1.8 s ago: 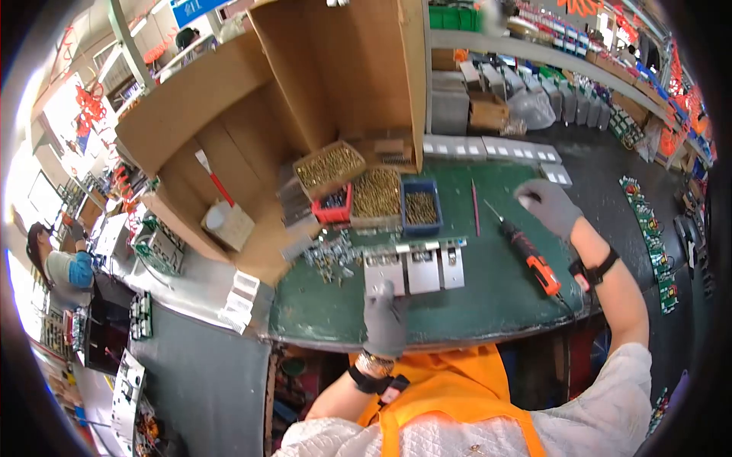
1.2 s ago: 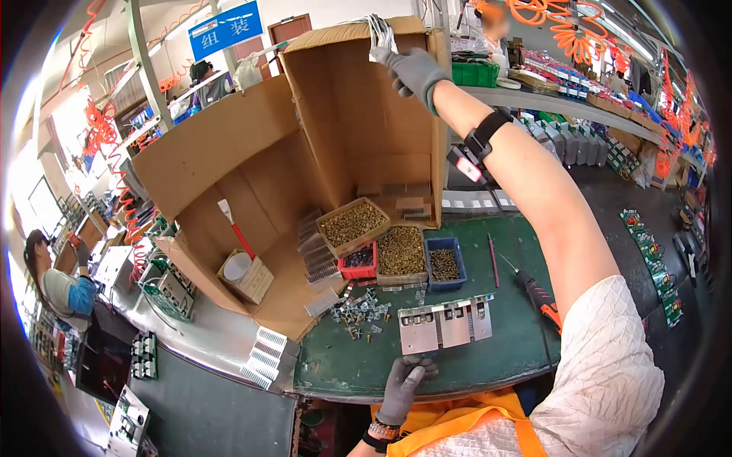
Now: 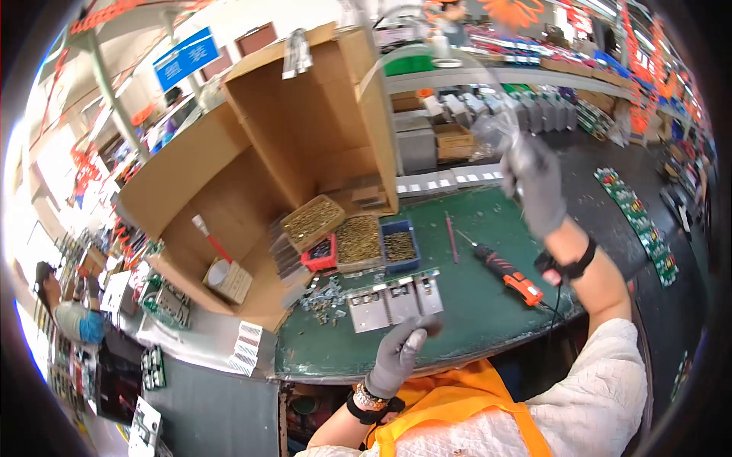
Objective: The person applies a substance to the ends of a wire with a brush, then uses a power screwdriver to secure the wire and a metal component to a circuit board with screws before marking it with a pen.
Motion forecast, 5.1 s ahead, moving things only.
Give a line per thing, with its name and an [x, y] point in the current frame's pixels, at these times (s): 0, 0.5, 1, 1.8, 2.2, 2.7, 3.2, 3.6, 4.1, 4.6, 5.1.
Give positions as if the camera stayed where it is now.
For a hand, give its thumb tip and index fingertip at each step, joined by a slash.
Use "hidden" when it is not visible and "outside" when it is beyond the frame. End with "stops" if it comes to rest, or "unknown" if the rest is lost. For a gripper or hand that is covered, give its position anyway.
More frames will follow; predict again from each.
black and white wire harness: [499, 97] [496, 302] [489, 305] [484, 327] [480, 334] [476, 337] [497, 319] [502, 307] [476, 363] [481, 388] [485, 381]
left hand: [424, 336]/[433, 320] [514, 314]/[518, 316] [503, 317]/[500, 310] [479, 300]/[488, 293] [473, 288]/[483, 280] [471, 285]/[479, 281] [495, 305]/[503, 305] [493, 310]/[501, 310] [497, 313]/[502, 323] [500, 324]/[503, 331] [501, 329]/[494, 329]
right hand: [514, 150]/[503, 157] [511, 343]/[512, 335] [509, 344]/[505, 341] [504, 364]/[505, 359] [508, 368]/[508, 366] [512, 366]/[515, 364] [556, 289]/[549, 275] [545, 265]/[534, 253] [509, 308]/[503, 299] [508, 325]/[506, 319] [503, 320]/[506, 310]

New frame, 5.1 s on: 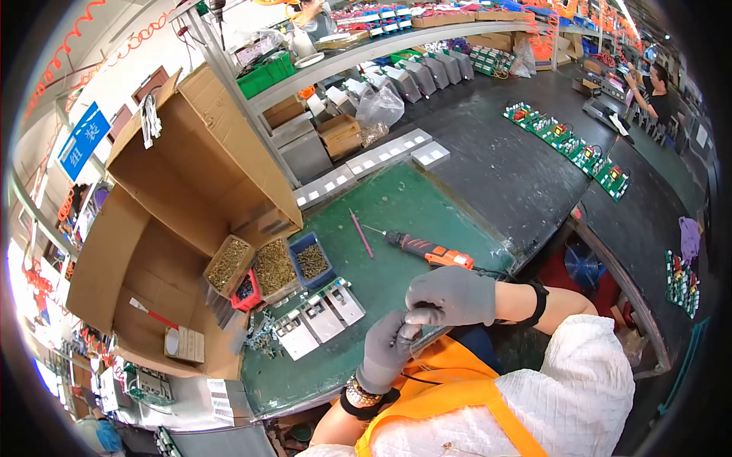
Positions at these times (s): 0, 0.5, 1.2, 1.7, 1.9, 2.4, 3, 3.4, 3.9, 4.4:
black and white wire harness: [419, 380] [407, 386] [316, 417] [308, 420] [306, 421] [306, 417] [294, 420] stops
red-handled brush: [154, 315] [154, 315] [154, 315] [154, 315] [154, 316] [172, 321] [211, 323] [218, 314] [216, 313] [211, 314]
left hand: [419, 324]/[415, 324] [412, 332]/[415, 332] [287, 363]/[290, 359] [261, 382]/[266, 381] [262, 383]/[269, 381] [261, 382]/[267, 382] [248, 371]/[255, 372] [248, 371]/[255, 372] [251, 371]/[258, 372] [254, 372]/[262, 372]
right hand: [413, 318]/[414, 305] [410, 323]/[417, 312] [274, 356]/[273, 347] [167, 331]/[165, 325] [161, 330]/[154, 321] [157, 320]/[154, 312] [196, 341]/[216, 346] [209, 338]/[227, 342] [210, 347]/[230, 347] [204, 344]/[225, 344]

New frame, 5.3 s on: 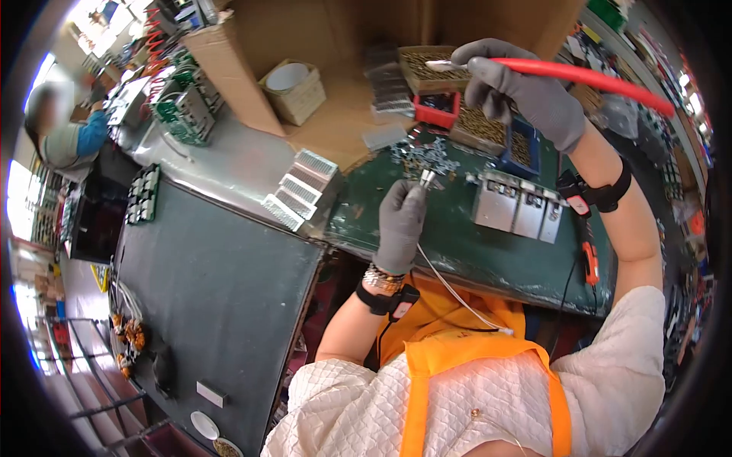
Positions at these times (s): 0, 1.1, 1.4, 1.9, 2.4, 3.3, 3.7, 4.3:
black and white wire harness: [444, 286] [413, 279] [412, 288] [457, 278] [531, 187] stops
red-handled brush: [549, 70] [302, 22] [302, 35] [309, 34] stops
orange and black power screwdriver: [587, 246] [587, 246] [587, 246] [587, 246] [587, 246] [665, 275] [674, 295] [687, 312]
left hand: [419, 189]/[424, 194] [415, 194]/[415, 197] [414, 194]/[413, 195] [424, 185]/[426, 186] [469, 96]/[468, 103] [439, 68]/[434, 66] [429, 69]/[423, 68] [434, 68]/[428, 66]
right hand: [475, 62]/[464, 66] [299, 22]/[288, 26] [311, 56]/[302, 57] [587, 171]/[577, 152] [587, 262]/[589, 243] [652, 282]/[660, 251] [679, 313]/[690, 265] [687, 330]/[699, 285]

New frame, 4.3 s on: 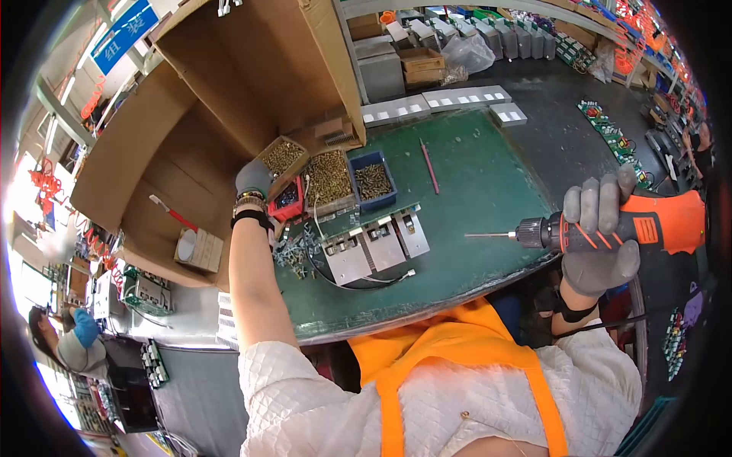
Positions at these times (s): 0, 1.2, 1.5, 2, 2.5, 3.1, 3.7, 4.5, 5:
orange and black power screwdriver: [612, 228] [450, 231] [434, 232] [439, 196] [469, 161] [474, 161] [481, 178] [401, 254] [379, 274]
small brass screw: hidden [357, 266] [363, 270] [364, 263] [368, 235] [369, 234] [377, 246] [320, 292] [312, 288]
left hand: [267, 173]/[265, 173] [364, 271]/[356, 262] [366, 272]/[357, 266] [366, 267]/[361, 267] [304, 195]/[301, 181] [286, 192]/[284, 194] [299, 227]/[295, 220] [332, 296]/[332, 290] [334, 292]/[331, 289]
right hand: [634, 248]/[619, 166] [535, 272]/[513, 147] [514, 265]/[491, 157] [500, 187]/[469, 124] [514, 140]/[485, 104] [522, 144]/[491, 108] [529, 159]/[496, 118] [466, 253]/[431, 179] [447, 297]/[424, 209]

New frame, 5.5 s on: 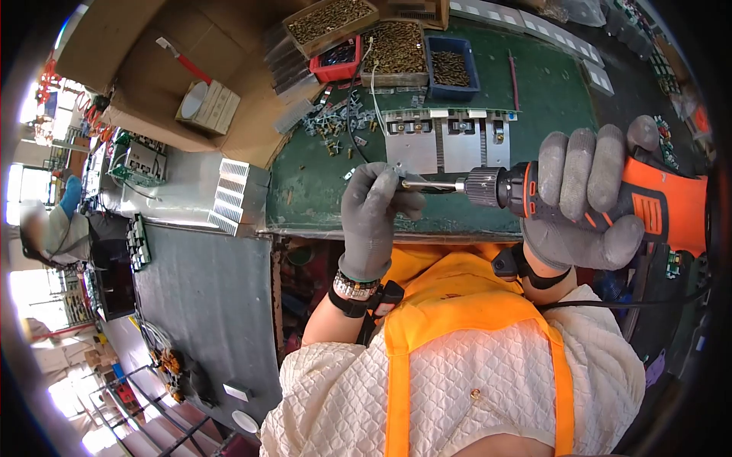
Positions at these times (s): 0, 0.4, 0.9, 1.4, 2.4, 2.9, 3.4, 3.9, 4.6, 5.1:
black and white wire harness: [365, 155] [365, 155] [365, 155] [365, 155] [365, 155] [365, 155] [365, 155] [365, 155] [365, 155] [369, 172]
orange and black power screwdriver: [595, 197] [592, 197] [589, 221] [570, 264] [578, 246] [549, 291] [580, 247] [579, 243] [619, 195] [642, 185]
small brass screw: [404, 185] [399, 189] hidden hidden hidden hidden [387, 180] [389, 178] [421, 139] [469, 135]
small metal clip: [399, 171] [399, 166] [389, 163] [382, 171] [393, 168] [387, 168] [390, 171] [393, 173] [421, 139] [467, 135]
left hand: [388, 172]/[394, 172] [394, 169]/[394, 171] [384, 169]/[383, 168] [382, 176]/[379, 177] [386, 173]/[390, 173] [386, 175]/[387, 173] [379, 179]/[382, 173] [391, 185]/[386, 177] [378, 145]/[377, 133] [355, 84]/[349, 78]
right hand: [630, 248]/[643, 125] [626, 248]/[637, 127] [601, 293]/[640, 149] [549, 339]/[628, 239] [578, 335]/[652, 202] [519, 357]/[615, 291] [579, 334]/[662, 208] [588, 324]/[656, 205] [640, 275]/[679, 163] [666, 234]/[685, 148]

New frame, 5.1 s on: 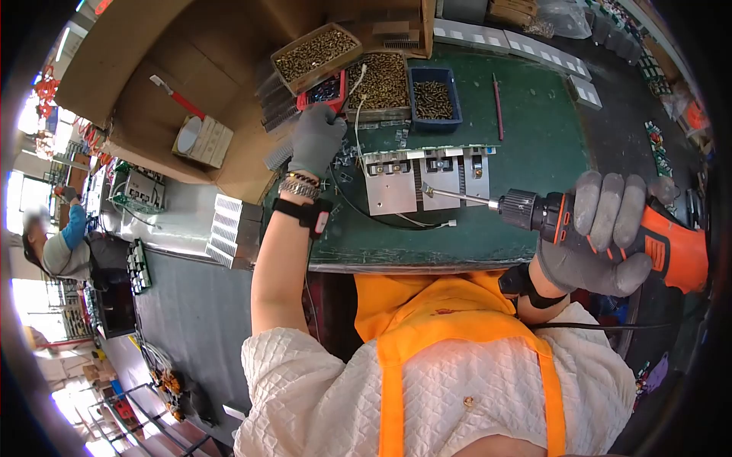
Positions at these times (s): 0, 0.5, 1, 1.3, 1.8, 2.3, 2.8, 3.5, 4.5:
black and white wire harness: [356, 207] [341, 223] [338, 239] [345, 247] [348, 258] [348, 260] [348, 261] [355, 264] [348, 257]
orange and black power screwdriver: [609, 228] [586, 251] [527, 264] [478, 255] [393, 265] [344, 269] [350, 290] [530, 167] [631, 217]
green circuit board with aluminium heat sinks: [428, 179] [428, 179] [428, 179] [428, 179] [428, 179] [428, 179] [428, 179] [434, 194] [482, 184]
small brass screw: [429, 191] [396, 217] [350, 222] [320, 218] [289, 235] [275, 244] hidden hidden hidden
small metal clip: [428, 191] [395, 217] [349, 222] [319, 218] [289, 235] [275, 244] hidden hidden hidden
left hand: [340, 122]/[334, 115] [321, 113]/[335, 113] [350, 181]/[348, 175] [362, 185]/[356, 180] [362, 189]/[355, 185] [362, 191]/[357, 185] [362, 192]/[357, 186] [381, 173]/[377, 187] [309, 63]/[309, 58]
right hand: [634, 278]/[663, 185] [601, 311]/[643, 200] [519, 325]/[562, 201] [467, 315]/[470, 174] [374, 291]/[358, 163] [330, 285]/[299, 135] [327, 303]/[300, 94] [525, 181]/[508, 162] [604, 233]/[611, 178]

